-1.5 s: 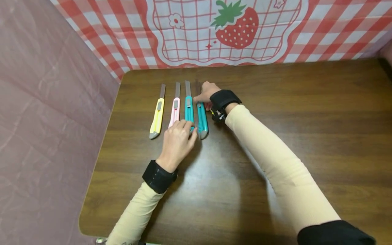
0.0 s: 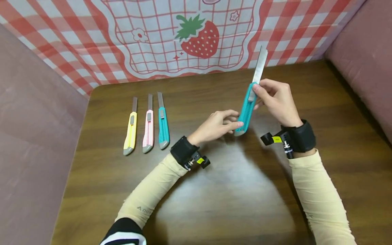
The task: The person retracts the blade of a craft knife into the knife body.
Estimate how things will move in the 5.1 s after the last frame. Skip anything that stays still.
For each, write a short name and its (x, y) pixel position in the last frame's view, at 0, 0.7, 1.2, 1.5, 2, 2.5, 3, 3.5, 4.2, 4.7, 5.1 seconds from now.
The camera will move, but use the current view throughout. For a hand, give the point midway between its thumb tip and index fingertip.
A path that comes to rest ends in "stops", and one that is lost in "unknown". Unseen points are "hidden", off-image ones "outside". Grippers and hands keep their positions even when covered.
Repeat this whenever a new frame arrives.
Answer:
right hand: (255, 89) (254, 90) (252, 93) (251, 94) (250, 94) (250, 96) (248, 96) (247, 96) (247, 95) (246, 95) (243, 97)

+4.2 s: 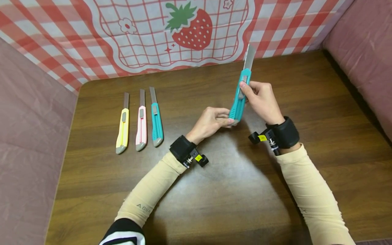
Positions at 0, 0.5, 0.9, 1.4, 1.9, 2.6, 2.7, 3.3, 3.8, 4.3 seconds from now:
left hand: (238, 119) (237, 117) (236, 117) (236, 117) (236, 113) (234, 111) stops
right hand: (243, 88) (241, 89) (238, 90) (238, 92) (238, 90) (238, 91) (238, 91) (238, 93) stops

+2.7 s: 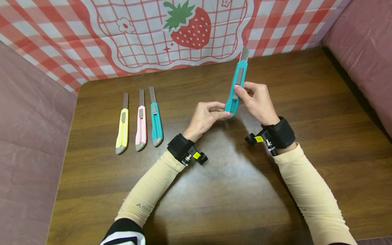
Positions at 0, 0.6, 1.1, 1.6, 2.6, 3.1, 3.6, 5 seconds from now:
left hand: (233, 111) (234, 113) (233, 112) (233, 111) (232, 109) (228, 106) stops
right hand: (238, 90) (237, 92) (235, 92) (235, 93) (232, 95) stops

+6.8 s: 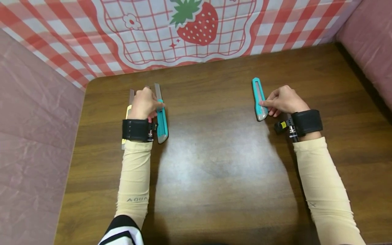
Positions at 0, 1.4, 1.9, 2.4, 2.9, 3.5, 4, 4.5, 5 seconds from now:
teal craft knife: (259, 99) (261, 113) stops
teal craft knife: (162, 116) (178, 108) (215, 108) (225, 108) (241, 94) (244, 93) stops
left hand: (165, 105) (184, 102) (222, 102) (230, 103) (236, 113) (238, 117) (241, 122) (240, 123) (240, 120)
right hand: (266, 106) (255, 96) (229, 97) (232, 97) (247, 82) stops

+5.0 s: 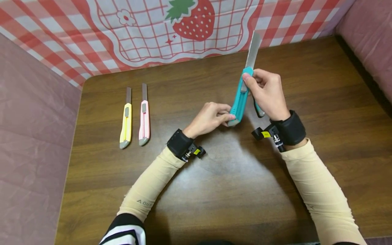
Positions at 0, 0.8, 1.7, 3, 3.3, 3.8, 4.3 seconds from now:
left hand: (238, 117) (239, 117) (239, 113) (238, 112) (238, 110) (238, 108) (236, 107)
right hand: (246, 80) (246, 85) (247, 87) (242, 86) (243, 88) (241, 86) (240, 86)

